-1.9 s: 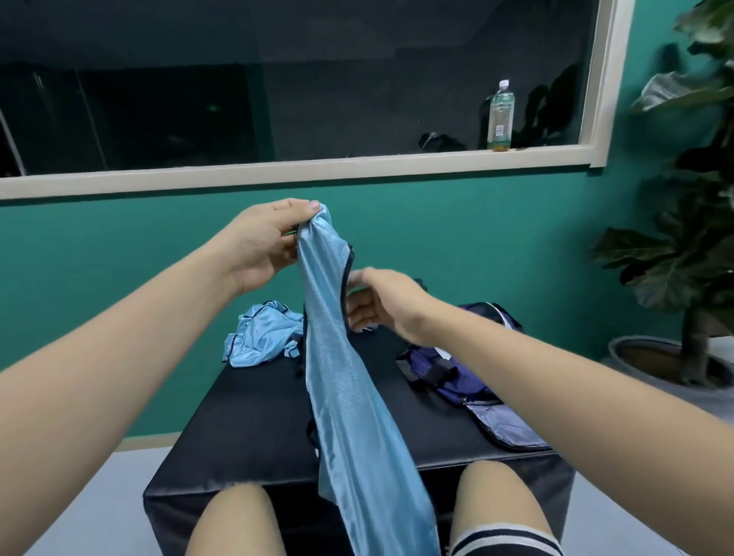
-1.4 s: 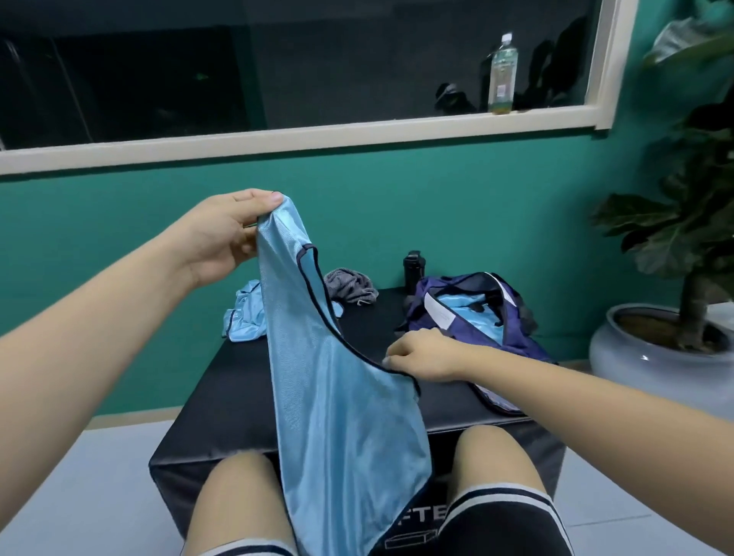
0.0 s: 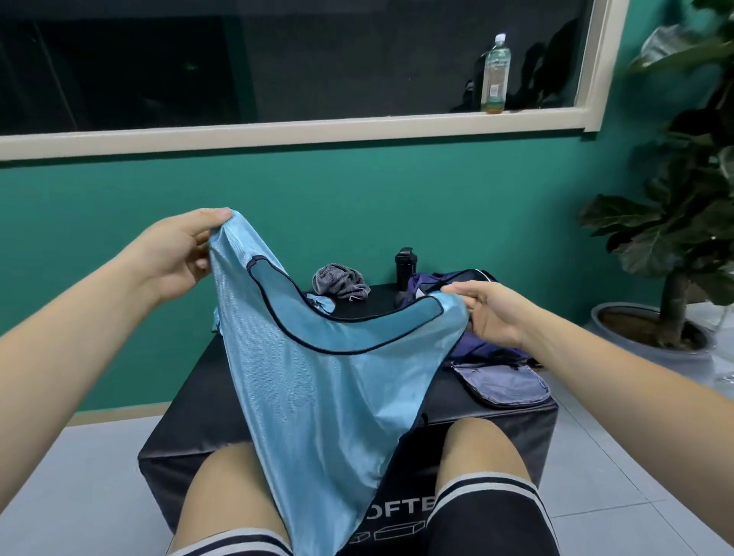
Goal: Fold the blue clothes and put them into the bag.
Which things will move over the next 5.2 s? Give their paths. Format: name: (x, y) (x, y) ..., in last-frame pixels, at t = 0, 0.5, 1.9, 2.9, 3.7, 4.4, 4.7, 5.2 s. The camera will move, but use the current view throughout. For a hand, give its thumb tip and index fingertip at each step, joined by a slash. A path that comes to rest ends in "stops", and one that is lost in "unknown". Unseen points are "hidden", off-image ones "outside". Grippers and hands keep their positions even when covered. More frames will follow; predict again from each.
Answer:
light blue sports bib with black trim: (327, 418) (326, 403) (338, 364) (327, 383) (328, 374) (328, 371) (326, 360) (326, 360)
left hand: (231, 216)/(232, 220) (200, 208)/(200, 211) (270, 269)/(268, 263) (277, 308)/(272, 310) (276, 305)/(271, 306) (274, 302)/(262, 299) (297, 322)/(293, 318) (338, 390)/(338, 378)
right hand: (449, 290)/(441, 292) (453, 240)/(448, 224) (396, 261)/(401, 244) (369, 309)/(378, 302) (374, 305)/(377, 295) (374, 296)/(382, 285) (368, 312)/(366, 304) (389, 376)/(397, 363)

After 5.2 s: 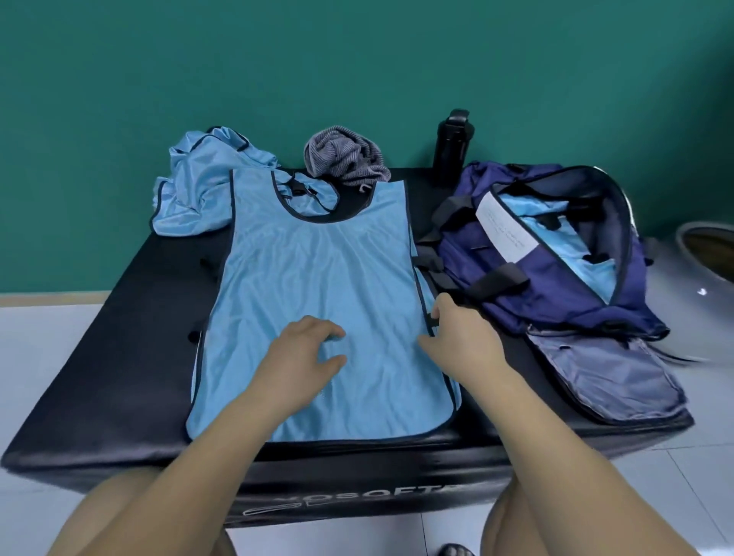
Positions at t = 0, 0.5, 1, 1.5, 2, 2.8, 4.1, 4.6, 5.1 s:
light blue sports bib with black trim: (321, 292) (324, 292) (330, 293) (336, 291) (337, 292) (337, 291) (339, 291) (335, 296) (331, 293)
left hand: (342, 356)/(342, 334) (342, 364)/(348, 331) (218, 358)/(192, 357) (251, 343)/(244, 336) (240, 358)/(262, 345) (209, 356)/(204, 384) (201, 341)/(174, 340) (239, 343)/(213, 378) (190, 375)/(169, 352)
right hand: (424, 337)/(440, 320) (443, 332)/(452, 313) (309, 380)/(314, 376) (232, 437)/(263, 386) (239, 387)/(274, 389) (276, 378)/(288, 391) (274, 381)/(285, 393) (228, 397)/(235, 402) (246, 377)/(249, 361)

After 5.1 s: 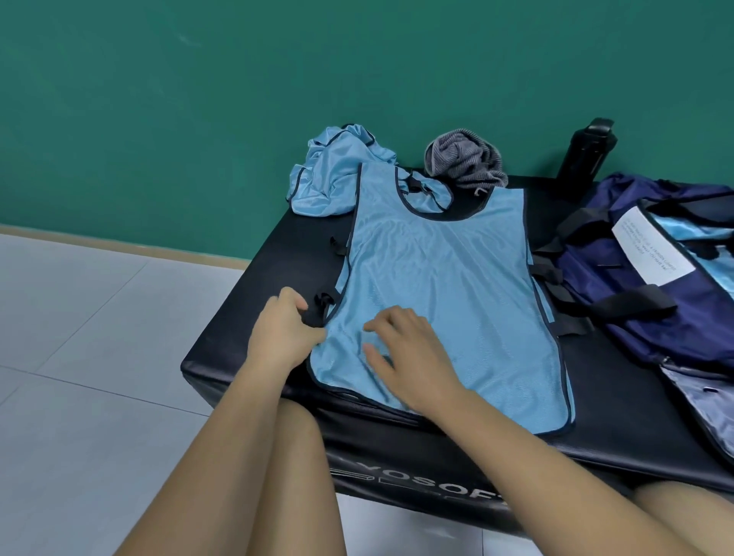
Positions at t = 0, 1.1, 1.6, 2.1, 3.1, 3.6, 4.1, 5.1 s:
left hand: (319, 332)/(305, 310) (364, 272)/(364, 253) (391, 284)/(395, 258) (571, 410)/(557, 394) (425, 287)/(422, 261) (399, 253)/(393, 247) (387, 181)/(389, 164) (381, 163)/(372, 163)
right hand: (369, 343)/(370, 331) (490, 271)/(504, 262) (550, 285)/(538, 271) (567, 309)/(560, 303) (490, 275)/(500, 251) (516, 246)/(526, 253) (507, 198)/(514, 186) (541, 166)/(547, 170)

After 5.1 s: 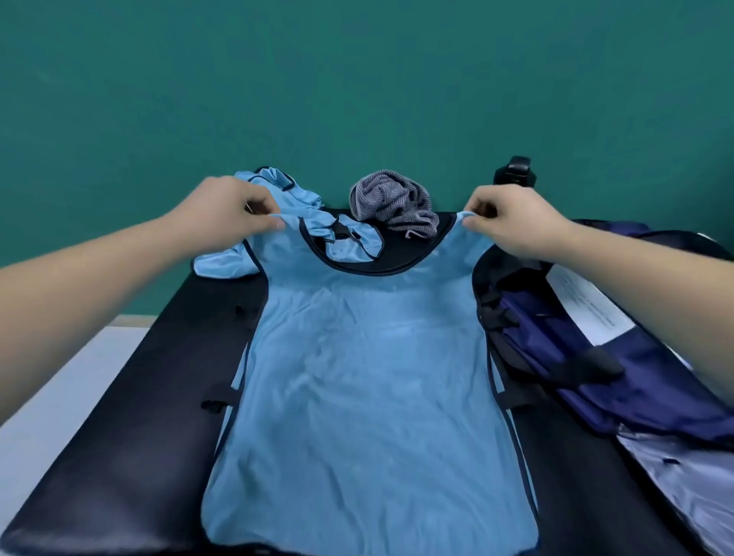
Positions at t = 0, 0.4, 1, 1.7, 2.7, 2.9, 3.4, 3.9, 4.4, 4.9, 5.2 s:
light blue sports bib with black trim: (369, 361) (370, 418) (370, 445) (369, 441) (368, 421) (372, 410) (389, 402) (383, 399) (378, 396) (384, 406) (379, 405)
left hand: (283, 224)/(271, 224) (260, 359)/(255, 359) (230, 540)/(227, 543) (226, 457)/(215, 464) (258, 364)/(240, 361) (289, 323)/(274, 323) (341, 298)/(328, 295) (351, 287)/(340, 287) (368, 309)/(369, 283) (357, 530)/(344, 504) outside/(331, 536)
right hand: (465, 218)/(472, 222) (492, 352)/(498, 358) (519, 537)/(506, 529) (523, 497)/(527, 495) (496, 477)/(514, 499) (469, 506)/(480, 531) (509, 540)/(480, 500) (478, 522)/(463, 521) outside/(425, 532) (466, 555)/(465, 541) (466, 554)/(468, 541)

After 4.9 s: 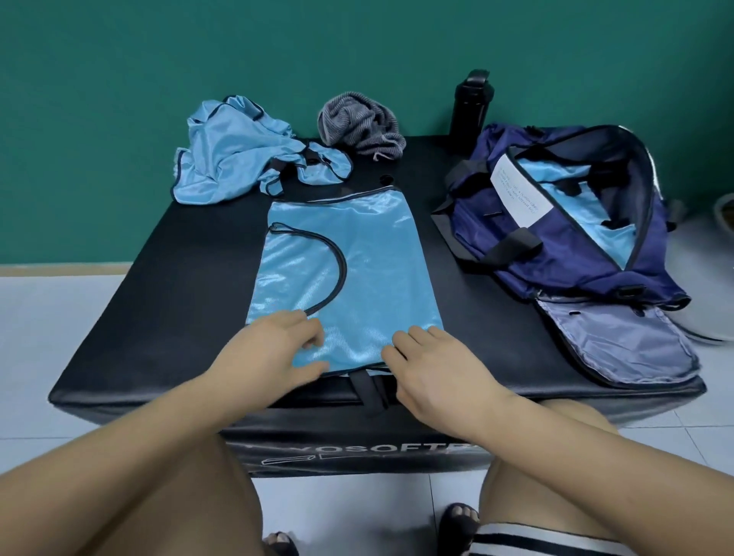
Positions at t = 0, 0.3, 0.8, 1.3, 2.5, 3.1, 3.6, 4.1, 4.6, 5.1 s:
left hand: (326, 366)/(315, 350) (312, 392)/(308, 375) (255, 375)/(258, 369) (244, 374)/(243, 371) (272, 257)/(268, 258) (345, 288)/(347, 287) (329, 268)/(328, 238) (292, 251)/(291, 238) (274, 255)/(262, 246) (265, 255)/(252, 257)
right hand: (410, 381)/(408, 370) (411, 381)/(411, 370) (458, 374)/(440, 358) (443, 370)/(433, 364) (415, 243)/(419, 235) (383, 279)/(384, 277) (375, 279)/(370, 237) (381, 272)/(369, 245) (309, 342)/(315, 311) (257, 345)/(269, 340)

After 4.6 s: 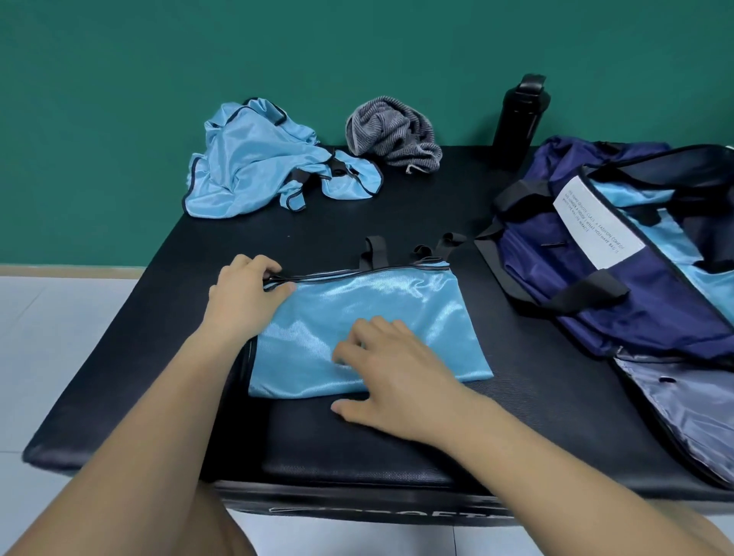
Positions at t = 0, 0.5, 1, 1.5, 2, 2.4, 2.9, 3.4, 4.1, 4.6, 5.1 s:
light blue sports bib with black trim: (361, 323) (370, 330) (373, 333) (383, 328) (403, 338) (416, 341) (409, 333) (406, 340) (404, 322) (423, 335) (424, 350)
left hand: (294, 284)/(281, 272) (284, 283)/(269, 285) (281, 287)/(259, 296) (306, 254)/(303, 237) (404, 257)/(395, 251) (419, 283)/(400, 249) (408, 398)/(396, 380) (412, 414)/(417, 384) (391, 361)/(388, 363) (392, 327)/(394, 320) (384, 316)/(360, 343)
right hand: (334, 403)/(342, 361) (271, 399)/(285, 394) (282, 415)/(288, 401) (330, 378)/(329, 338) (445, 380)/(451, 361) (455, 400)/(469, 382) (456, 351)/(479, 359) (454, 347)/(462, 342) (447, 361)/(442, 349) (456, 303)/(466, 320) (455, 309)/(491, 334)

